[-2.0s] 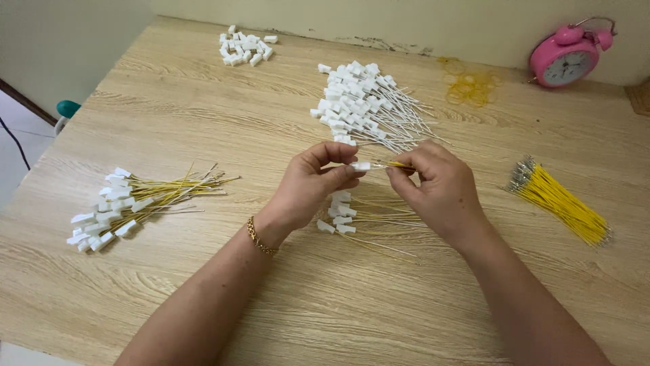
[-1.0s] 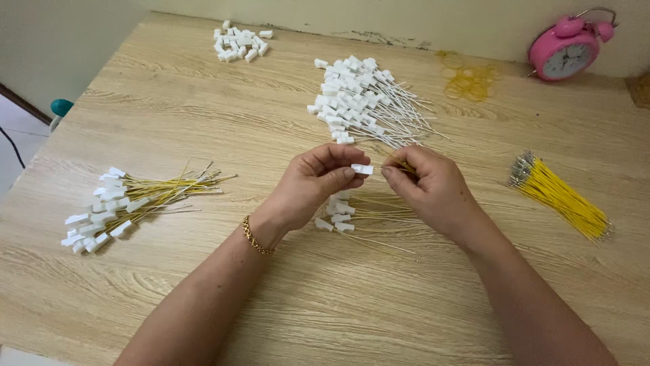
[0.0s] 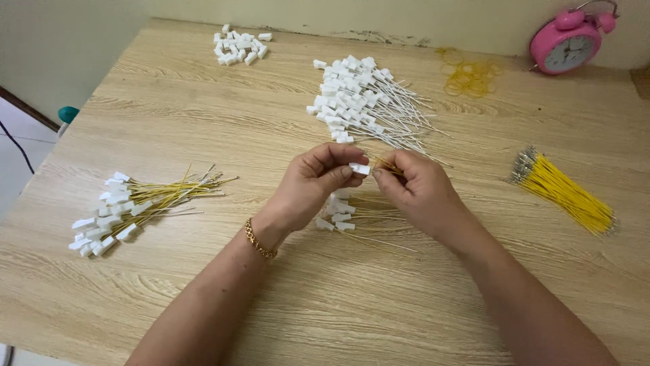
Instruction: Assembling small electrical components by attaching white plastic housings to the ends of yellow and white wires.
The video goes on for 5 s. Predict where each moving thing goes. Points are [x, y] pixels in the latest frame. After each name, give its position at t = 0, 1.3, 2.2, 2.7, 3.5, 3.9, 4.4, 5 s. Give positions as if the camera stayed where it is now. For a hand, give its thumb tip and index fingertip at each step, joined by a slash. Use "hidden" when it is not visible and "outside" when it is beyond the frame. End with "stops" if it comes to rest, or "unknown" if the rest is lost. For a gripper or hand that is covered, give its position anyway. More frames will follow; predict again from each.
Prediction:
small bunch of yellow wires: [390, 166] [441, 120] [407, 158] [400, 167] [406, 169] [405, 170] [407, 166] [381, 173]
white housing with wire: [360, 169] [352, 191] stops
white housing with wire: [344, 139] [344, 139] [360, 155] [369, 164] [366, 166] [366, 166] [364, 165] [360, 180]
left hand: [349, 169]/[360, 158] [343, 156]/[349, 148] [354, 154]/[361, 148] [365, 164]/[368, 164] [355, 157]/[366, 158] [354, 155]/[363, 160] [353, 155]/[358, 154] [352, 171]/[357, 174]
right hand: [377, 173]/[381, 179] [434, 131]/[426, 124] [391, 162]/[394, 162] [382, 174]/[385, 168] [386, 174]/[391, 167] [387, 173]/[391, 170] [385, 169]/[386, 170] [368, 178]/[379, 184]

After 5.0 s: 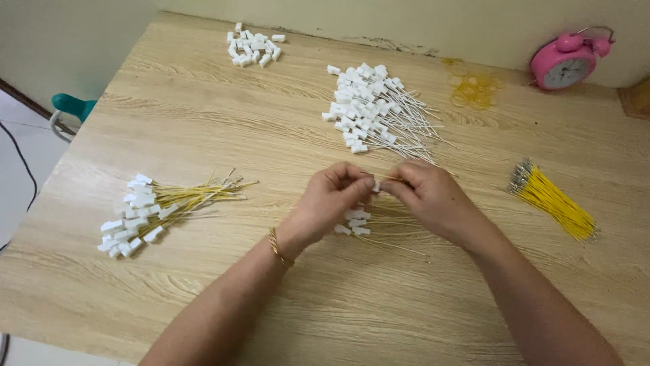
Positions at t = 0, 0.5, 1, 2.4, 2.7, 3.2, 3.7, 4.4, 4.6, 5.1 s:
small bunch of yellow wires: [394, 179] [450, 138] [461, 142] [435, 158] [428, 158] [427, 171] [434, 172] [436, 159] [461, 129] [429, 154]
white housing with wire: hidden hidden hidden [396, 138] [395, 157] [388, 167] [391, 170] [371, 197] [370, 223] [369, 221]
left hand: [368, 178]/[371, 180] [378, 170]/[375, 172] [378, 139]/[383, 136] [396, 143]/[395, 135] [395, 157]/[400, 150] [379, 161]/[391, 159] [382, 164]/[388, 162] [379, 186]/[383, 182] [377, 215]/[379, 208] [377, 147]/[386, 136]
right hand: [382, 184]/[391, 189] [444, 143]/[442, 142] [455, 145]/[451, 145] [419, 162]/[421, 161] [412, 163]/[412, 160] [409, 175]/[413, 174] [413, 172]/[416, 173] [442, 155]/[430, 158] [461, 148]/[459, 135] [428, 159]/[419, 153]

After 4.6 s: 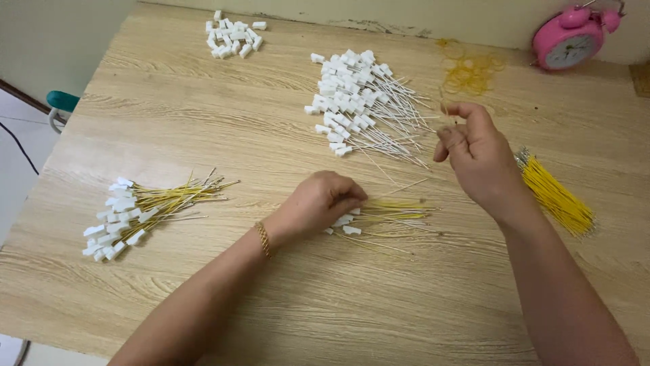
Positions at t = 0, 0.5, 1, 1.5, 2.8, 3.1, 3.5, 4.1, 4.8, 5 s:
small bunch of yellow wires: [445, 110] [413, 137] [416, 135] [407, 140] [396, 164] [399, 166] [394, 169] [387, 172] [415, 146] [413, 147]
white housing with wire: hidden hidden hidden hidden [355, 162] [354, 165] [359, 171] [360, 176] [335, 188] [335, 188]
left hand: [360, 201]/[363, 194] [363, 131]/[372, 119] [346, 136]/[349, 130] [347, 130]/[347, 129] [343, 155]/[354, 152] [343, 158]/[355, 156] [350, 162]/[362, 160] [350, 167]/[358, 166] [351, 162]/[346, 149] [352, 153]/[348, 145]
right hand: [444, 129]/[444, 116] [411, 142]/[403, 136] [399, 139]/[395, 135] [386, 146]/[385, 142] [374, 169]/[380, 166] [378, 170]/[380, 167] [371, 176]/[372, 173] [372, 175]/[375, 174] [406, 150]/[406, 148] [399, 149]/[399, 149]

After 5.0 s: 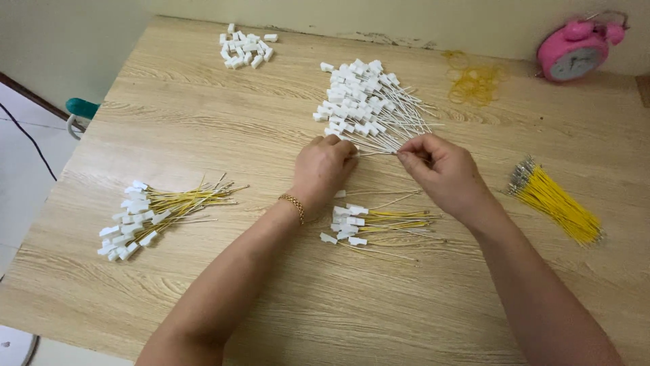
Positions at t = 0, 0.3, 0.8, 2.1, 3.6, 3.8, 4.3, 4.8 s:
small bunch of yellow wires: [414, 155] [408, 155] [403, 162] hidden hidden hidden hidden hidden
thick bunch of yellow wires: hidden hidden hidden hidden [593, 145] [603, 137] [492, 124] [423, 141]
white housing with wire: [354, 154] [357, 155] [360, 163] [372, 170] [345, 188] stops
white housing with wire: hidden hidden [346, 145] [346, 145] [351, 153] [348, 152] [356, 153] [365, 154]
left hand: [356, 160]/[352, 152] [354, 153]/[356, 147] [348, 159]/[358, 154] [358, 167]/[365, 165] [357, 156]/[347, 147] [353, 157]/[344, 149] [367, 151]/[370, 146] [362, 159]/[367, 148]
right hand: [401, 157]/[401, 156] [394, 158]/[396, 158] [388, 164]/[392, 164] [390, 168]/[391, 172] [595, 153]/[593, 148] [598, 147]/[593, 146] [467, 139]/[469, 140] [400, 150]/[403, 150]

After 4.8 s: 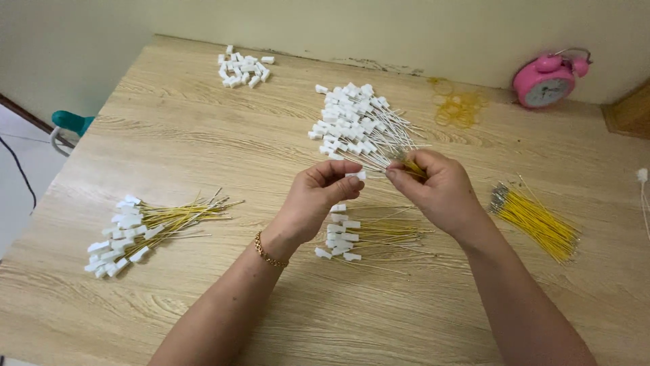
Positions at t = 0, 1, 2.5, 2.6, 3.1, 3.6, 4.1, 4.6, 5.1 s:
thick bunch of yellow wires: [411, 166] [399, 179] [399, 162] [399, 164] [392, 172] [399, 174] [393, 177] [386, 179] [381, 184]
white housing with wire: [356, 176] [363, 182] [338, 203] [338, 203] [338, 203] hidden hidden hidden hidden
white housing with wire: [335, 157] [335, 157] [339, 155] [339, 159] [347, 172] [353, 178] [360, 183] [358, 181] [357, 186]
left hand: [354, 182]/[358, 170] [350, 176]/[361, 172] [336, 159]/[338, 147] [336, 160]/[337, 151] [345, 175]/[348, 170] [342, 167]/[351, 183] [349, 170]/[356, 184] [347, 169]/[354, 184] [349, 175]/[354, 193]
right hand: [390, 173]/[393, 174] [381, 188]/[384, 185] [383, 169]/[385, 172] [379, 170]/[379, 172] [371, 177]/[369, 175] [377, 180]/[379, 177] [373, 186]/[372, 184] [374, 186]/[376, 185] [368, 190]/[370, 190]

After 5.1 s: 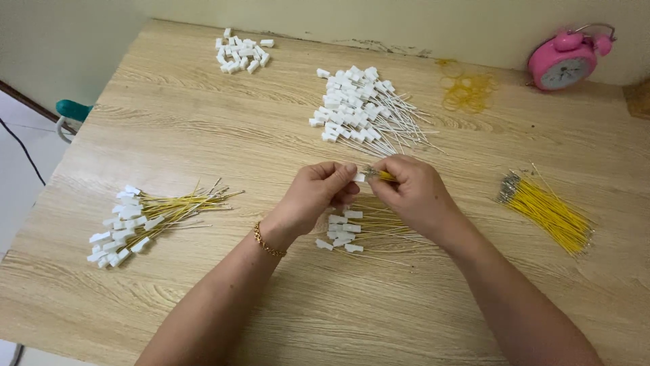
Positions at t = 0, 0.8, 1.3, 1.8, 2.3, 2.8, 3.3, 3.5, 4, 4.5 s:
thick bunch of yellow wires: [384, 175] [408, 148] [402, 160] [394, 166] [394, 166] [395, 163] [384, 169] [422, 139] [407, 150] [393, 166]
white housing with wire: [360, 177] [355, 198] [355, 198] [355, 198] [355, 198] hidden hidden hidden hidden hidden
white housing with wire: hidden [332, 141] [358, 164] [363, 169] [360, 166] [365, 171] [367, 182] [350, 190] stops
white housing with wire: hidden hidden hidden hidden hidden hidden hidden hidden [334, 144] [363, 165]
left hand: [351, 165]/[356, 183] [335, 145]/[330, 140] [349, 164]/[356, 158] [349, 164]/[360, 159] [347, 161]/[359, 157] [350, 165]/[362, 162] [358, 180]/[364, 176] [346, 175]/[347, 173] [332, 145]/[330, 139] [357, 168]/[362, 163]
right hand: [370, 181]/[373, 181] [392, 157]/[391, 156] [382, 168]/[381, 167] [376, 175]/[381, 172] [381, 175]/[387, 172] [383, 173]/[386, 173] [384, 180]/[381, 185] [415, 147]/[404, 151] [394, 158]/[394, 158] [376, 175]/[380, 174]

